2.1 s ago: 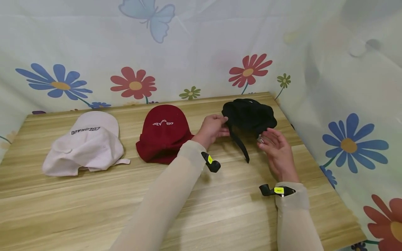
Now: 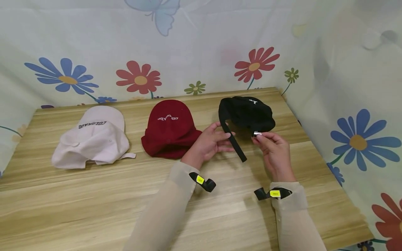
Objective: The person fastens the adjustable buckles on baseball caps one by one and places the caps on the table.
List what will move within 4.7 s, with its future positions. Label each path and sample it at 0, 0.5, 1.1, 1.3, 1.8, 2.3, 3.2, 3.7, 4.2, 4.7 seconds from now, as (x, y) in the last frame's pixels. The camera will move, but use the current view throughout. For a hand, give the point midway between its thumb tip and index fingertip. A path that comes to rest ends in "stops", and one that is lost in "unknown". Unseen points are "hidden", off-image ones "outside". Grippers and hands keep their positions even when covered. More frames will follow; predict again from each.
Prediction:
black baseball cap with white R: (247, 114) (245, 114) (243, 114) (241, 115) (239, 115) stops
left hand: (224, 129) (221, 129) (220, 128) (217, 128) (219, 125) (218, 126) (216, 127) (218, 129) (220, 130) (223, 132)
right hand: (254, 135) (252, 134) (251, 135) (247, 136) (244, 136) (239, 137) stops

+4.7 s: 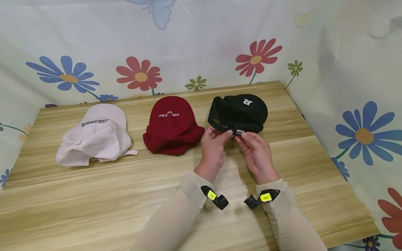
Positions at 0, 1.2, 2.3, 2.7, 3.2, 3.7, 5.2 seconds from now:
left hand: (224, 129) (225, 130) (226, 132) (217, 127) (219, 127) (213, 127) (214, 125)

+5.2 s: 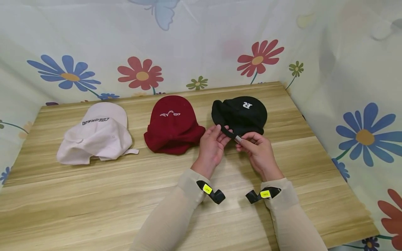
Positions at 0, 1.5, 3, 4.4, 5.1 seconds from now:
left hand: (215, 125) (217, 114) (228, 127) (234, 133) (232, 134)
right hand: (235, 138) (243, 136) (243, 135) (237, 134) (238, 136)

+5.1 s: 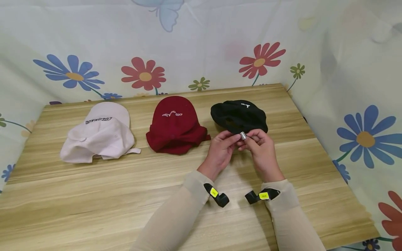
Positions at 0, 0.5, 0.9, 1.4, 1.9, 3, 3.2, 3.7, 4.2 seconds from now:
left hand: (233, 134) (233, 132) (232, 132) (232, 131) (235, 134) (214, 122) (209, 119) (213, 118) (215, 119)
right hand: (239, 136) (239, 135) (238, 135) (253, 130) (256, 128) (256, 131) (256, 131) (255, 131) (258, 130)

